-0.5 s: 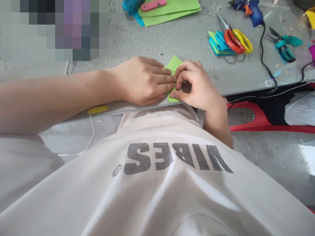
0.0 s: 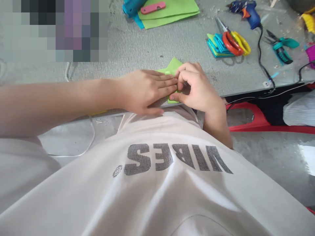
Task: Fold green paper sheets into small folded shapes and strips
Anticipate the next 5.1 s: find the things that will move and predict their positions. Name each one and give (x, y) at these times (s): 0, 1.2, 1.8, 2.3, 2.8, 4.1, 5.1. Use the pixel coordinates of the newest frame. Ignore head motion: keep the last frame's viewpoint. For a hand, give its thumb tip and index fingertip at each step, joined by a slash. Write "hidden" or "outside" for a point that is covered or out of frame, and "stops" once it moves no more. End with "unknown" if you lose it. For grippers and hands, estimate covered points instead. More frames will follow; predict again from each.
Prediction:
left hand: (166, 110)/(180, 94) (161, 81)/(170, 74) (165, 80)/(167, 77) (160, 74)/(168, 73) (158, 69)/(164, 68) (158, 111)/(164, 93) (153, 102)/(148, 71)
right hand: (166, 98)/(177, 92) (169, 92)/(172, 87) (169, 91)/(170, 85) (169, 93)/(169, 85) (169, 91)/(163, 92) (171, 91)/(168, 87) (172, 92)/(173, 94)

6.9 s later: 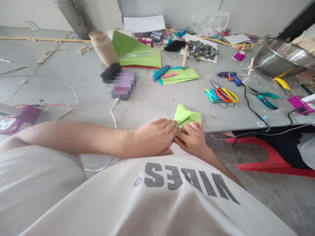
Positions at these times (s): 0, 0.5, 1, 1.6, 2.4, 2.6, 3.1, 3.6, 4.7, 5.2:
folded green paper: (186, 117) (184, 117) (191, 121) (176, 84) (170, 80) (172, 81) (172, 87) (173, 94) (173, 98) (173, 99)
left hand: (173, 146)/(176, 130) (173, 143)/(172, 114) (183, 130)/(176, 133) (170, 98)/(166, 81) (163, 90)/(154, 86) (168, 90)/(157, 84) (166, 94)/(160, 86) (170, 100)/(162, 92) (170, 99)/(165, 95) (174, 99)/(165, 96)
right hand: (172, 133)/(174, 135) (170, 134)/(168, 130) (178, 134)/(174, 138) (181, 91)/(186, 70) (171, 93)/(178, 81) (174, 94)/(180, 83) (174, 99)/(180, 86) (173, 99)/(180, 92) (173, 95)/(179, 94) (172, 98)/(179, 92)

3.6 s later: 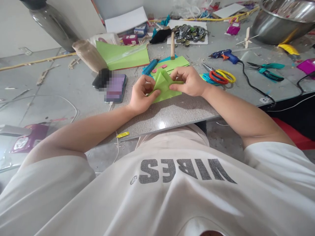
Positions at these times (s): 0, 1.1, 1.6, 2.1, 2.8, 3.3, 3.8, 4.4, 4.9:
folded green paper: (164, 87) (165, 91) (165, 92) (165, 88) (164, 90) (163, 86) (165, 95) stops
left hand: (162, 94)/(152, 87) (162, 93)/(157, 90) (165, 92)/(157, 91) (166, 88)/(163, 84) (163, 87)/(152, 98) (158, 88)/(156, 86) (159, 101)/(161, 101) (160, 98)/(154, 100) (162, 101)/(154, 99)
right hand: (165, 92)/(171, 84) (165, 88)/(170, 86) (163, 91)/(170, 84) (160, 87)/(172, 85) (159, 89)/(173, 86) (161, 88)/(166, 87) (168, 99)/(169, 100) (162, 98)/(170, 96) (163, 102)/(171, 95)

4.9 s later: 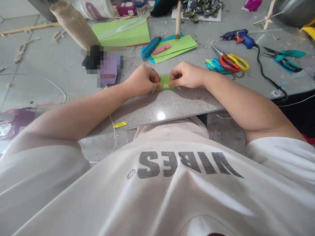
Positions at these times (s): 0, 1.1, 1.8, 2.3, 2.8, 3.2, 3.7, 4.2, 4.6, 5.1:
folded green paper: (165, 82) (164, 84) (160, 83) (165, 81) (168, 80) (170, 80) (169, 79) (165, 75) (169, 72) (170, 70)
left hand: (163, 89)/(154, 87) (163, 89)/(157, 82) (170, 111)/(168, 93) (176, 124)/(168, 98) (175, 110)/(174, 86) (174, 111)/(170, 87) (174, 109)/(173, 81) (152, 76)/(159, 67) (157, 73)/(158, 68) (163, 63)/(155, 65)
right hand: (164, 90)/(173, 84) (164, 90)/(168, 84) (162, 89)/(162, 87) (167, 86)/(166, 83) (169, 84)/(168, 82) (168, 85)/(168, 78) (167, 83)/(169, 83) (171, 80)/(170, 81) (171, 71)/(172, 71) (168, 66)/(173, 64)

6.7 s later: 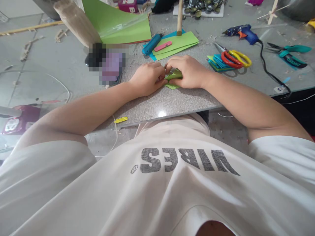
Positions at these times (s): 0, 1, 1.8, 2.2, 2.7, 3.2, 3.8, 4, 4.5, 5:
folded green paper: (173, 78) (172, 81) (171, 83) (171, 82) (173, 82) (181, 88) (177, 84) (176, 84) (172, 83) (170, 80)
left hand: (164, 83)/(161, 82) (166, 83)/(165, 85) (165, 82)/(166, 89) (166, 83)/(165, 90) (156, 93)/(156, 95) (172, 90)/(173, 91) (168, 84)/(167, 84) (168, 81)/(167, 83) (165, 78)/(164, 78) (167, 78)/(164, 77)
right hand: (164, 87)/(168, 76) (167, 88)/(176, 79) (169, 89)/(176, 83) (170, 94)/(178, 87) (175, 87)/(179, 82) (181, 83)/(176, 86) (189, 84)/(182, 81) (186, 84)/(181, 81) (181, 84)/(182, 79) (176, 79)/(183, 77)

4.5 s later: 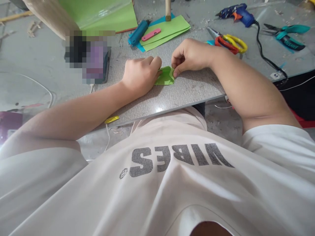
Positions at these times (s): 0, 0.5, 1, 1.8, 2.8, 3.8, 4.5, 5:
folded green paper: (164, 76) (162, 73) (162, 72) (161, 74) (158, 71) (160, 82) stops
left hand: (156, 71)/(155, 71) (158, 71)/(155, 70) (162, 73)/(166, 70) (162, 73)/(160, 71) (166, 72)/(165, 67) (165, 94)/(169, 67) (170, 96)/(172, 64) (161, 78)/(161, 63)
right hand: (174, 77)/(175, 71) (168, 71)/(175, 68) (162, 75)/(174, 71) (168, 72)/(172, 73) (165, 77)/(168, 71) (164, 84)/(166, 83) (165, 80)/(169, 78) (162, 81)/(171, 81)

